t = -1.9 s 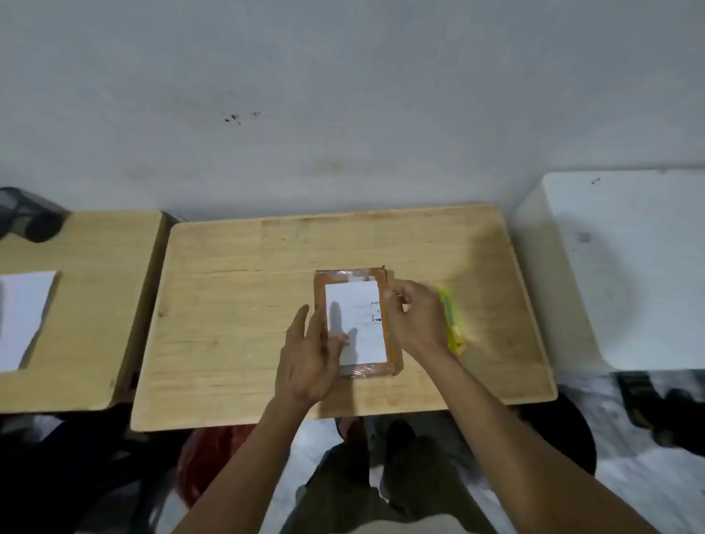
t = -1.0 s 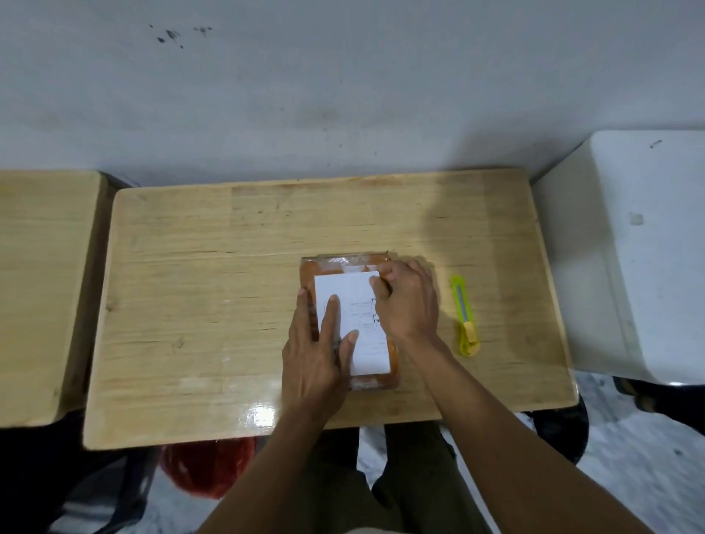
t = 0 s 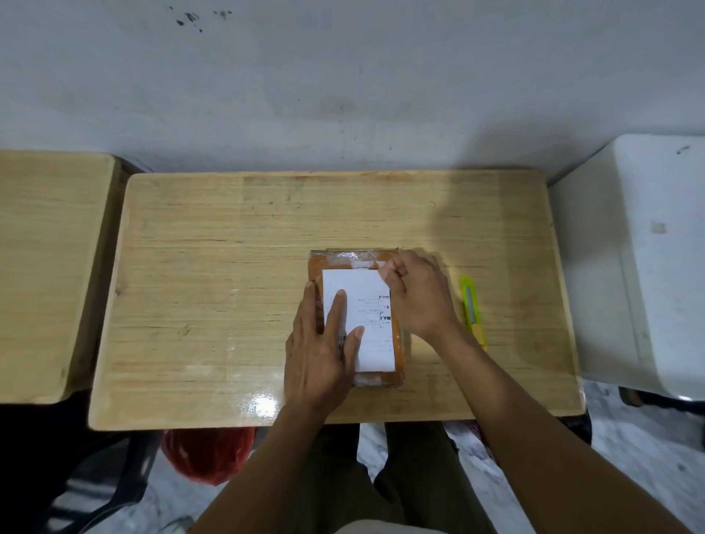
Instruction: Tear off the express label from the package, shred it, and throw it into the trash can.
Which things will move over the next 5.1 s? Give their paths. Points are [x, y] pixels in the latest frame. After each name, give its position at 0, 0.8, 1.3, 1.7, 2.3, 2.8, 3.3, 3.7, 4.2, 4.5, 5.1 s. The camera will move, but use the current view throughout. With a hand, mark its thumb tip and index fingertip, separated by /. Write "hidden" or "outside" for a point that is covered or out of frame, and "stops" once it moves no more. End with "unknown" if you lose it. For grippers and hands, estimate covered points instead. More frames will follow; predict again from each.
white paper shipping label: [359, 318] [359, 318] [359, 318] [359, 318] [360, 322] [361, 324] [363, 329] [366, 328] [360, 327] [360, 327] [358, 341]
left hand: [356, 328]/[336, 290] [356, 331]/[338, 292] [355, 331]/[337, 292] [357, 330]/[338, 291] [358, 330]/[339, 293] [357, 332]/[339, 294] [362, 334]/[344, 295] [360, 334]/[336, 288] [373, 359]/[331, 305] [379, 367]/[315, 313] [380, 369]/[313, 313]
right hand: [386, 271]/[388, 276] [393, 286]/[396, 284] [380, 281]/[389, 259] [384, 270]/[386, 273] [383, 291]/[389, 279] [386, 297]/[391, 302] [386, 308]/[389, 322] [396, 302]/[387, 310] [384, 305]/[396, 295] [380, 304]/[390, 317] [373, 328]/[369, 321]

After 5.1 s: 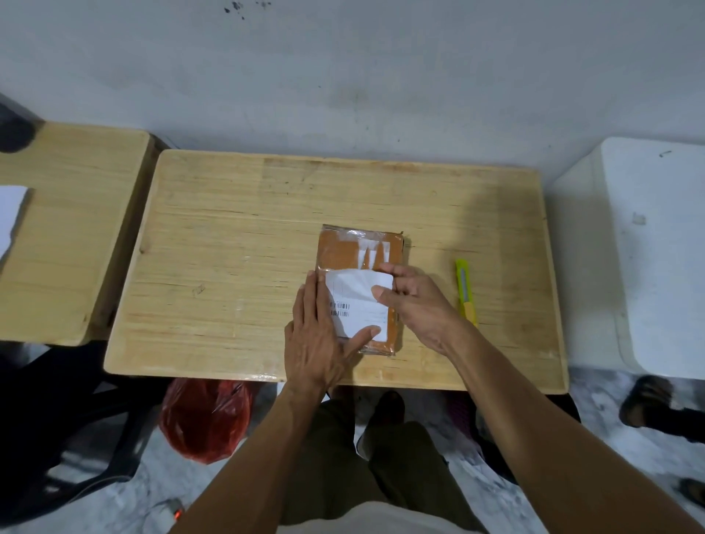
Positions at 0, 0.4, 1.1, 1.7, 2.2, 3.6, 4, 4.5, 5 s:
white paper shipping label: [357, 303] [372, 269] [391, 245] [447, 240] [447, 264] [416, 230] [404, 217] [445, 230] [451, 222]
left hand: [376, 326]/[318, 276] [378, 329]/[318, 276] [382, 302]/[354, 255] [421, 259]/[428, 237] [439, 297]/[450, 272] [418, 218]/[424, 231] [398, 190]/[414, 196] [466, 200]/[469, 191] [466, 204]/[466, 221]
right hand: [372, 289]/[369, 285] [397, 262]/[397, 264] [429, 252]/[429, 252] [517, 260]/[513, 254] [563, 289]/[584, 272] [472, 209]/[467, 229] [566, 191]/[548, 198] [496, 195]/[485, 197] [523, 196]/[514, 213]

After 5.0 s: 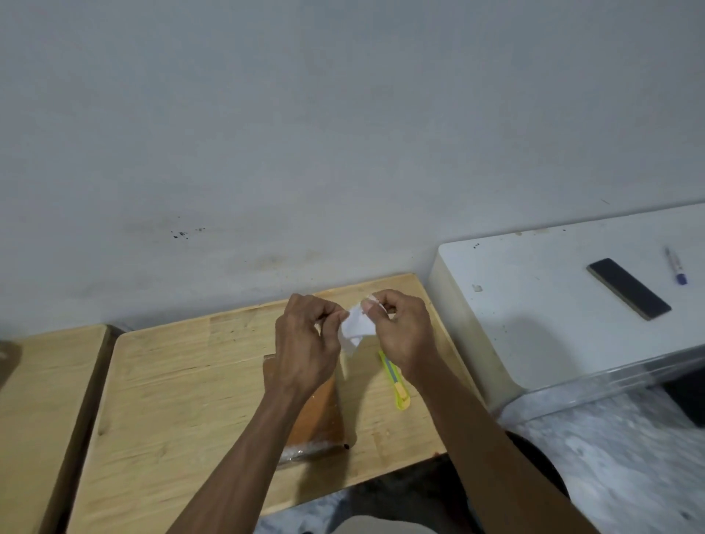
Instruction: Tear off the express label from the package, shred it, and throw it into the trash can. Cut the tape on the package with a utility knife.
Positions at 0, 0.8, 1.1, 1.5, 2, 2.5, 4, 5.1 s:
white paper shipping label: [357, 325] [425, 389] [515, 413] [527, 473] [507, 486] [507, 486] hidden hidden
yellow-green utility knife: [394, 380] [394, 380] [394, 380] [394, 380] [394, 380] [394, 380] [391, 367] [373, 357]
left hand: [336, 314]/[338, 324] [427, 364]/[425, 371] [545, 403]/[537, 410] [576, 461]/[571, 463] [563, 464]/[542, 440] [612, 458]/[582, 428] [318, 392]/[275, 379] [336, 387]/[285, 385]
right hand: [369, 301]/[367, 311] [563, 405]/[558, 408] [688, 470]/[673, 478] [661, 516]/[660, 526] [597, 492]/[610, 499] [660, 478]/[670, 480] [393, 369]/[396, 356] [369, 351]/[366, 346]

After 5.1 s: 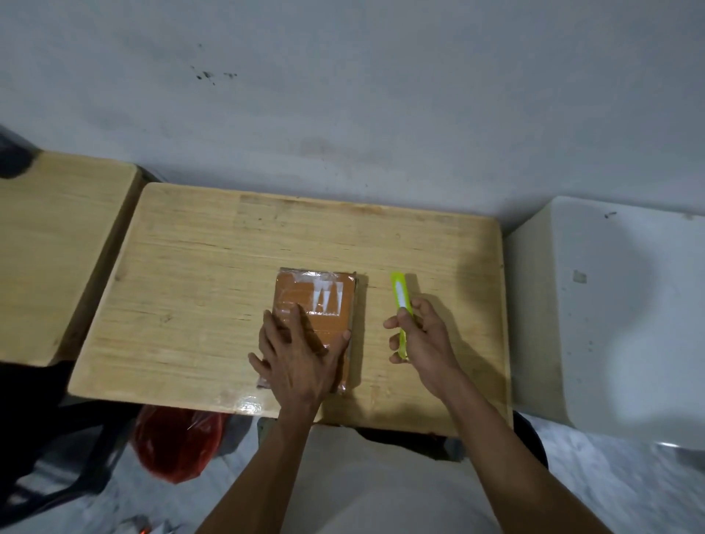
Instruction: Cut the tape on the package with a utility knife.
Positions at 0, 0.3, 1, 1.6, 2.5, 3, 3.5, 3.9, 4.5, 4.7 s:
yellow-green utility knife: [403, 312] [384, 287] [340, 269] [315, 267] [321, 271] [331, 272] [351, 272] [371, 274] [385, 297] [380, 321]
left hand: [347, 333]/[295, 306] [347, 332]/[296, 307] [343, 329]/[293, 308] [343, 329]/[292, 308] [342, 329]/[291, 309] [343, 329]/[289, 307] [343, 330]/[289, 308] [341, 330]/[287, 309] [339, 329]/[292, 303] [332, 327]/[294, 293]
right hand: [400, 310]/[399, 300] [384, 296]/[381, 282] [348, 273]/[335, 255] [322, 265]/[307, 254] [329, 269]/[312, 256] [338, 279]/[324, 261] [359, 278]/[344, 264] [379, 279]/[363, 263] [382, 307]/[377, 305] [377, 328]/[371, 327]

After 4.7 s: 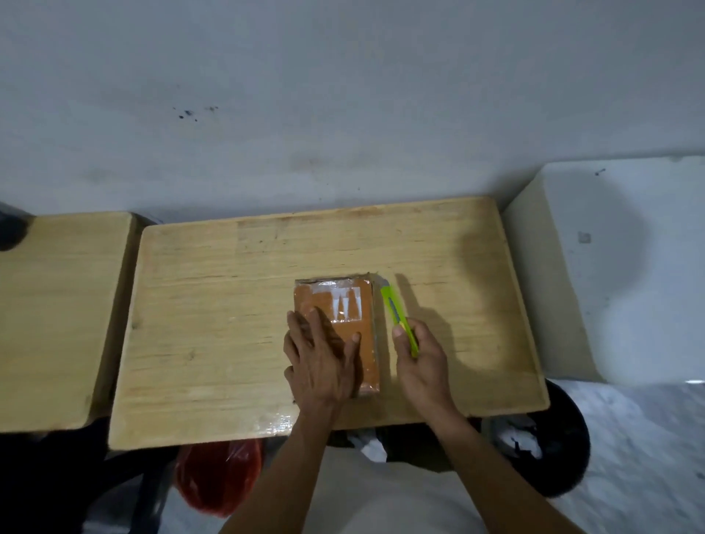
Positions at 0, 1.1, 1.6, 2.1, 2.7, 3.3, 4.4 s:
brown taped cardboard box: [335, 336] [344, 333] [349, 325] stops
yellow-green utility knife: [400, 318] [393, 289] [380, 267] [435, 311] [415, 305] [409, 310] [411, 303]
left hand: [355, 333]/[311, 308] [323, 333]/[291, 307] [336, 337]/[300, 307] [380, 311]/[343, 276] stops
right hand: [400, 326]/[393, 326] [397, 298]/[395, 301] [384, 276]/[384, 284] [437, 322]/[434, 320] [416, 320]/[415, 309] [408, 332]/[417, 310] [408, 327]/[418, 305]

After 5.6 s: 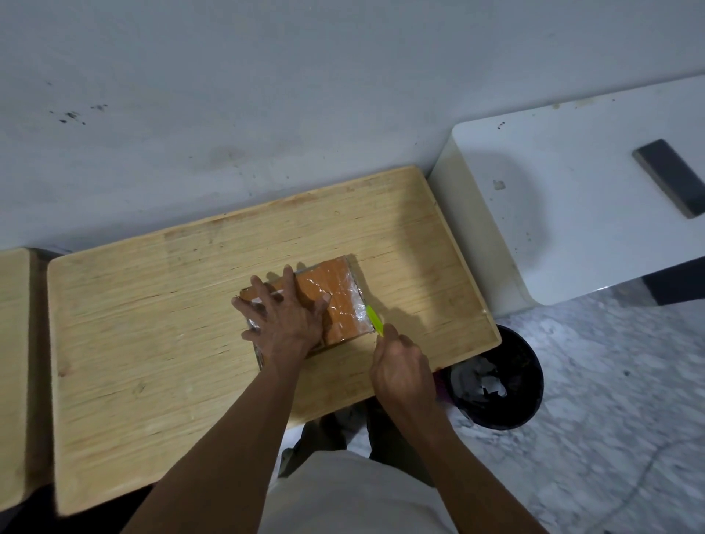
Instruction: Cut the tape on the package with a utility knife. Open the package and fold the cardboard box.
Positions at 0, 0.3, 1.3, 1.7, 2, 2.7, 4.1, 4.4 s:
brown taped cardboard box: [306, 308] [306, 308] [306, 308] [306, 308] [309, 315] [309, 317] [290, 301] [292, 309]
yellow-green utility knife: [376, 322] [380, 334] [420, 272] [400, 273] [395, 270] [401, 283] stops
left hand: [330, 294]/[288, 267] [330, 297]/[288, 268] [313, 325]/[267, 293] [305, 329]/[260, 304] [304, 327]/[257, 303] [260, 328]/[234, 326] [282, 342]/[252, 312] [287, 371]/[250, 333]
right hand: [382, 341]/[382, 329] [384, 350]/[385, 341] [430, 284]/[416, 291] [414, 280]/[413, 283] [388, 283]/[392, 272] [367, 293]/[367, 293] [310, 331]/[317, 294] [327, 362]/[330, 321]

